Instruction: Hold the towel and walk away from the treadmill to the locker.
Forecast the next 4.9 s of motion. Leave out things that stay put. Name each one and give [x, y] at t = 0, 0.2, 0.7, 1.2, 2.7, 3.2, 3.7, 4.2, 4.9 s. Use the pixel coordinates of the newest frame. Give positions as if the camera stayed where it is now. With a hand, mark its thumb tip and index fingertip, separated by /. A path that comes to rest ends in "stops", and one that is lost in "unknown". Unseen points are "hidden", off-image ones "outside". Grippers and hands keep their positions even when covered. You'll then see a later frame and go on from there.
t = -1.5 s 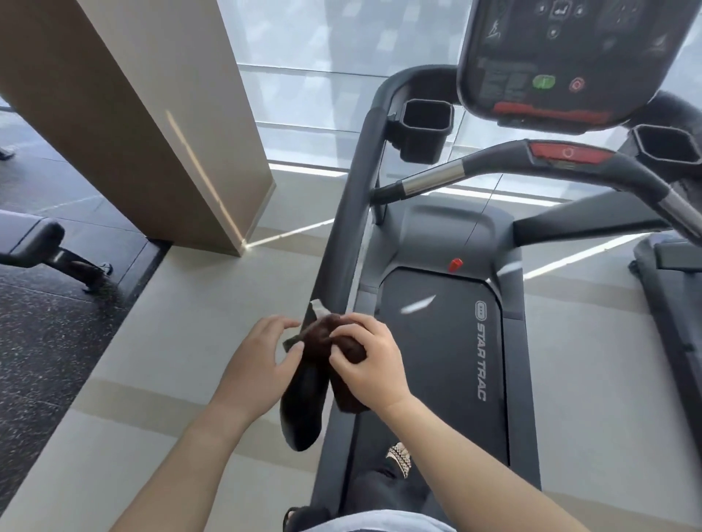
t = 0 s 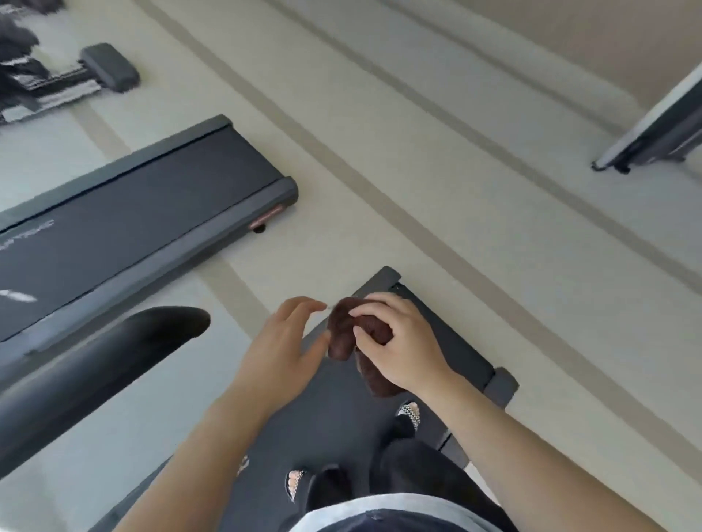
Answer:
dark brown towel: [365, 338] [458, 311] [632, 251] [651, 149] [603, 20] outside outside outside outside
left hand: [328, 329]/[326, 301] [432, 288]/[433, 266] [609, 227]/[614, 212] [628, 129]/[633, 121] [595, 7]/[597, 3] outside outside outside outside
right hand: [355, 330]/[350, 316] [452, 300]/[447, 288] [631, 239]/[629, 228] [653, 140]/[650, 133] [605, 17]/[607, 11] outside outside outside outside

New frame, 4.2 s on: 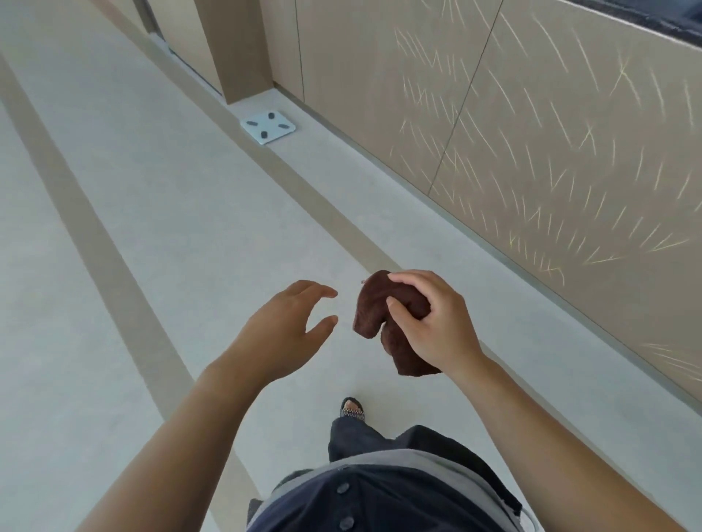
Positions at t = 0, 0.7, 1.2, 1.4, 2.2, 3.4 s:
dark brown towel: [395, 316] [239, 68] outside outside outside outside
left hand: [335, 314]/[338, 290] [208, 65]/[210, 60] outside outside outside outside
right hand: [392, 301]/[388, 279] [235, 60]/[231, 52] outside outside outside outside

